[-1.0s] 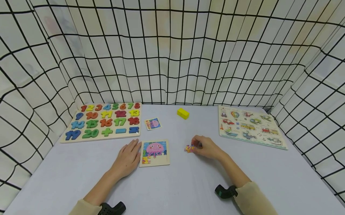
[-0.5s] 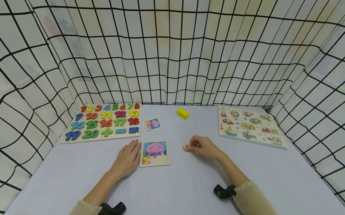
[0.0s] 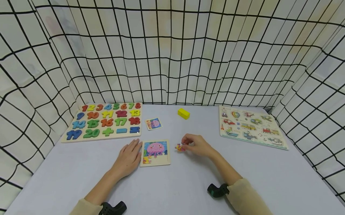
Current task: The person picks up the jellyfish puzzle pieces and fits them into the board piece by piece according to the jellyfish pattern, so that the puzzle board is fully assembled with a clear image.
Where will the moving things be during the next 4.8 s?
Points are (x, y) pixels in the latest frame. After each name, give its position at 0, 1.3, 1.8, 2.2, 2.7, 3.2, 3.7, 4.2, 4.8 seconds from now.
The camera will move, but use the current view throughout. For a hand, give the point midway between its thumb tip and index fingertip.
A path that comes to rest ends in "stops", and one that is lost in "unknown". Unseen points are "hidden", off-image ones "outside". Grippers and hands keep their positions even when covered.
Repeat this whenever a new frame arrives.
pink and orange jigsaw piece: (181, 148) (154, 158) stops
right hand: (175, 145) (151, 155) (150, 156) (150, 156) (150, 156) (154, 152) (171, 143) (188, 142) (200, 145)

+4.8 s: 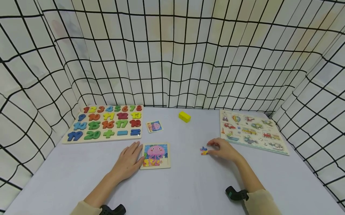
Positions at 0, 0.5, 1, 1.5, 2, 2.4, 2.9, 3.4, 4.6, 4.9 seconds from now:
blue and yellow jigsaw piece: (204, 151) (204, 151) (204, 151) (204, 151) (197, 149) (187, 152) (176, 155) (168, 158) (164, 161) (164, 161)
right hand: (201, 149) (199, 151) (199, 151) (199, 149) (190, 144) (180, 147) (169, 152) (162, 154) (156, 158) (157, 155)

